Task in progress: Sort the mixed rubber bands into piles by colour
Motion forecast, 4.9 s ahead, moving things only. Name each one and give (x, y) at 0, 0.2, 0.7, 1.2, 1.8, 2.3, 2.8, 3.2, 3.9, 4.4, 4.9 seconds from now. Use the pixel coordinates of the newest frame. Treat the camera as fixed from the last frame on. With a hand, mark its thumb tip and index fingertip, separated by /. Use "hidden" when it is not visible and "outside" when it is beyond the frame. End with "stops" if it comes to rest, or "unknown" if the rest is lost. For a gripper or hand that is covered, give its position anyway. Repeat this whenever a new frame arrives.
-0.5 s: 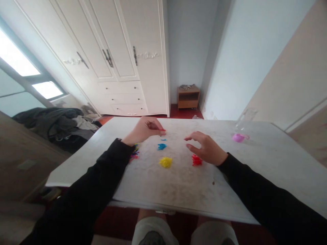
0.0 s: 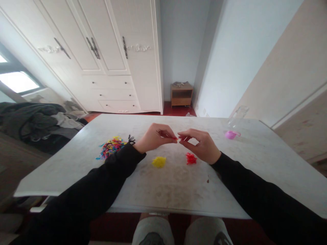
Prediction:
red rubber band: (177, 140) (177, 141) (177, 137) (177, 140) (178, 138) (177, 140) (179, 140) (184, 143) (191, 155) hidden hidden
yellow rubber band: hidden hidden hidden hidden hidden (176, 140) (176, 143) (173, 140) (167, 134) (166, 151) (164, 159)
left hand: (179, 142)/(174, 140) (180, 145)/(174, 142) (179, 141)/(178, 136) (178, 140)/(178, 140) (175, 137)/(175, 139) (176, 140)/(176, 141) (178, 143)/(178, 140) (175, 140)/(173, 138) (167, 136)/(167, 133) (167, 152)/(170, 145) (165, 161)/(172, 154)
right hand: (180, 141)/(177, 138) (179, 142)/(176, 143) (181, 138)/(180, 140) (181, 139)/(180, 142) (181, 139)/(182, 143) (182, 140)/(180, 143) (181, 140)/(181, 142) (185, 143)/(187, 147) (193, 156)/(193, 159) (191, 155)/(192, 156) (188, 151)/(190, 154)

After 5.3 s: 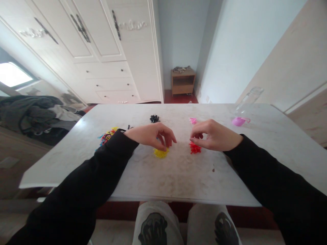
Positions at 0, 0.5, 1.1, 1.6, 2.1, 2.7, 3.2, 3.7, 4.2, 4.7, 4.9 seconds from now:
black rubber band: hidden hidden hidden (130, 128) hidden hidden hidden hidden hidden (165, 123) (183, 123)
left hand: (168, 152)/(176, 146) (160, 127)/(162, 125) (161, 132)/(164, 129) (132, 119)/(132, 119) (128, 126)/(134, 121) (115, 127)/(125, 122) (121, 125)/(127, 120) (131, 127)/(135, 121) (130, 126)/(134, 120) (167, 120)/(164, 113) (185, 121)/(180, 115)
right hand: (192, 140)/(194, 144) (192, 138)/(195, 143) (192, 139)/(195, 143) (191, 139)/(194, 143) (191, 140)/(194, 144) (190, 141)/(193, 145) (190, 142)/(193, 146) (190, 142)/(194, 146) (190, 142)/(193, 146) (185, 136)/(187, 137) (184, 132)/(184, 129)

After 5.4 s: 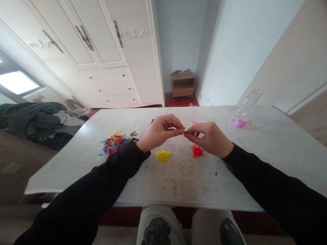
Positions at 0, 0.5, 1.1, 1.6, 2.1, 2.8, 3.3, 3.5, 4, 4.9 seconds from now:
black rubber band: (184, 131) (188, 124) (187, 129) (188, 128) (189, 128) (188, 130) (185, 134) (184, 136) stops
yellow rubber band: (184, 131) (185, 130) (184, 131) (180, 129) (177, 132) (168, 153) hidden hidden hidden hidden
left hand: (185, 132)/(181, 128) (183, 133)/(178, 128) (184, 133)/(178, 127) (176, 128)/(168, 122) (177, 132)/(168, 127) (169, 155)/(173, 149) (177, 139)/(179, 132) (181, 139)/(182, 135) (180, 136)/(178, 137) (179, 134)/(177, 135)
right hand: (185, 135)/(187, 139) (187, 130)/(187, 134) (186, 134)/(187, 137) (189, 133)/(193, 139) (189, 132)/(194, 137) (189, 135)/(193, 140) (188, 138)/(191, 143) (186, 140)/(189, 145) stops

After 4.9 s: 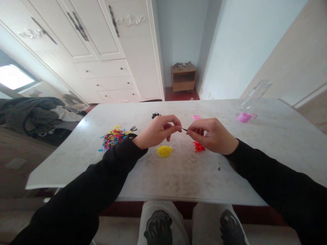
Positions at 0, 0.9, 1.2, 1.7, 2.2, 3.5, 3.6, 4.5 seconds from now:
black rubber band: (184, 129) (180, 123) (180, 123) (155, 109) (149, 115) hidden hidden hidden
left hand: (181, 128)/(179, 130) (172, 120)/(167, 121) (174, 122)/(169, 122) (154, 109)/(152, 111) (147, 112)/(146, 115) (133, 126)/(131, 127) (132, 129)/(129, 129) (132, 132)/(131, 133)
right hand: (189, 132)/(190, 138) (193, 129)/(195, 138) (191, 128)/(191, 136) (191, 130)/(194, 138) (191, 132)/(195, 140) (189, 134)/(194, 142) stops

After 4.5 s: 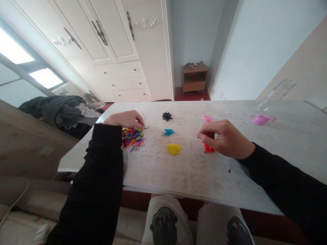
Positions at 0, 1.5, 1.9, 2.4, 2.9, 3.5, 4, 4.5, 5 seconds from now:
black rubber band: hidden hidden hidden hidden hidden (145, 129) (145, 129) (146, 132) (169, 124)
pink rubber band: hidden hidden hidden hidden hidden hidden hidden (145, 134) (169, 125)
left hand: (143, 129)/(142, 129) (147, 127)/(142, 129) (149, 128)/(141, 129) (149, 130)/(140, 127) (146, 133)/(143, 129) (142, 135)/(140, 132) (143, 141)/(142, 141) (146, 137)/(143, 136) (172, 125)/(168, 122)
right hand: (198, 135)/(204, 143) (198, 138)/(205, 145) (198, 138)/(204, 145) (198, 138)/(204, 145) (198, 138)/(203, 146) (197, 138)/(203, 145) (197, 139)/(203, 146) (198, 139)/(204, 146) (201, 129)/(204, 135)

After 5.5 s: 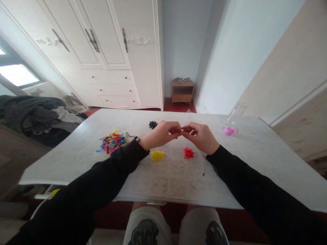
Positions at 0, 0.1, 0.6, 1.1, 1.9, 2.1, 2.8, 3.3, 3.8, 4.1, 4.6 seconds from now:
black rubber band: (181, 131) (180, 133) (177, 133) (156, 116) (154, 123) hidden hidden hidden hidden hidden hidden
pink rubber band: (182, 131) (181, 133) (181, 132) (194, 124) (190, 127) hidden hidden hidden hidden hidden hidden
left hand: (182, 135)/(180, 135) (181, 136)/(178, 136) (178, 136)/(176, 135) (157, 116)/(154, 116) (154, 122)/(153, 120) (154, 122)/(153, 120) (154, 121)/(153, 120) (154, 121)/(152, 120) (143, 103)/(142, 102) (128, 128)/(128, 127) (126, 140)/(127, 141)
right hand: (181, 133)/(180, 132) (181, 134)/(179, 134) (182, 133)/(181, 134) (194, 124)/(194, 125) (191, 127)/(191, 127) (191, 127)/(191, 126) (191, 128)/(192, 127) stops

